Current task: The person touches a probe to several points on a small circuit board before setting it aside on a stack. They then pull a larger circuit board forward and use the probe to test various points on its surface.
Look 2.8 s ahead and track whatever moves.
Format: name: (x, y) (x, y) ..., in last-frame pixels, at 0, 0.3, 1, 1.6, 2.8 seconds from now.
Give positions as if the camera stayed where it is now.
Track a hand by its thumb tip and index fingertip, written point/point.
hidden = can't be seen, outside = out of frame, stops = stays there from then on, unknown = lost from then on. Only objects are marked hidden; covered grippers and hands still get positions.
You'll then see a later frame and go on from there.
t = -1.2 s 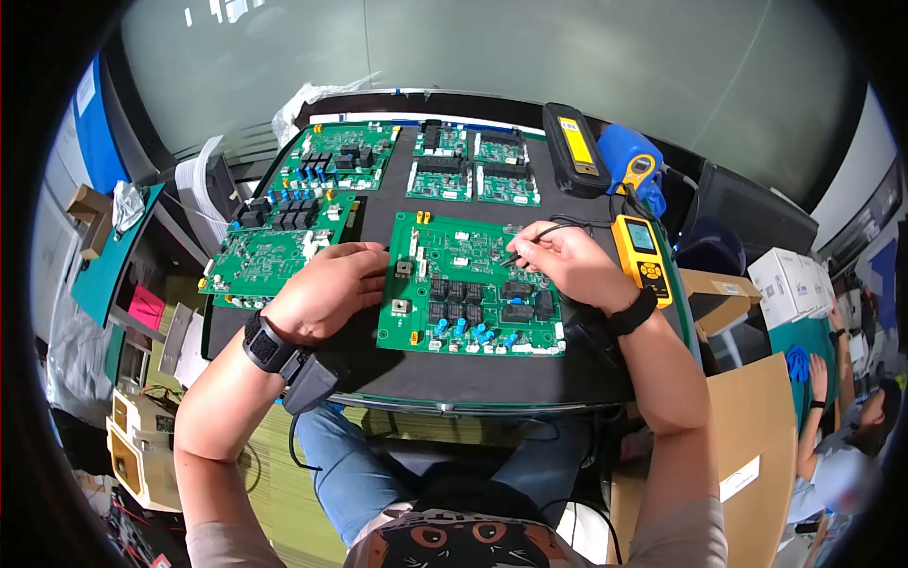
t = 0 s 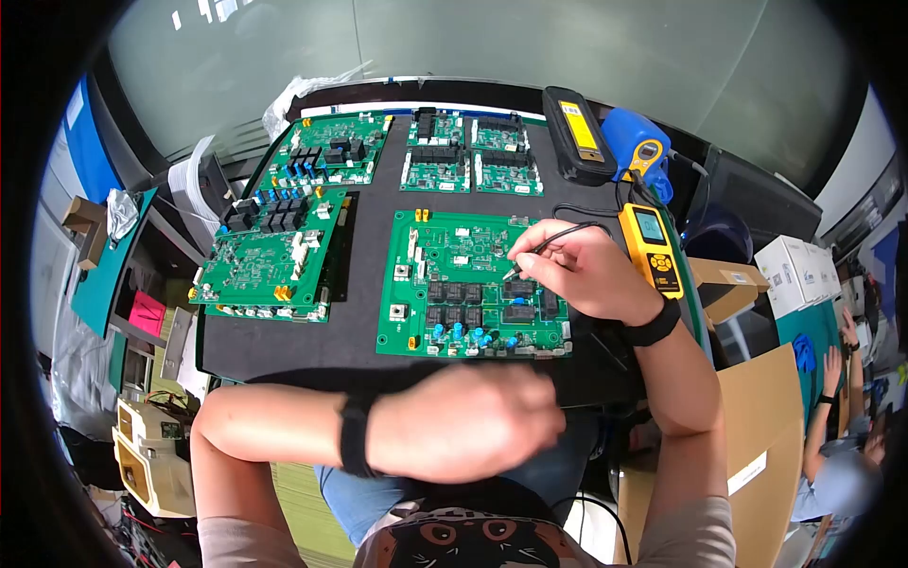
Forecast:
black test probe with cable: (532, 254) (527, 263) (500, 273) (515, 304) (547, 225)
left hand: (534, 441)/(550, 425) (452, 252)/(447, 243) (479, 293)/(458, 287) (455, 324)/(464, 282) (457, 359)/(469, 280)
right hand: (522, 269)/(519, 265) (515, 280)/(509, 277) (493, 290)/(488, 280) (516, 319)/(508, 304) (535, 243)/(543, 250)

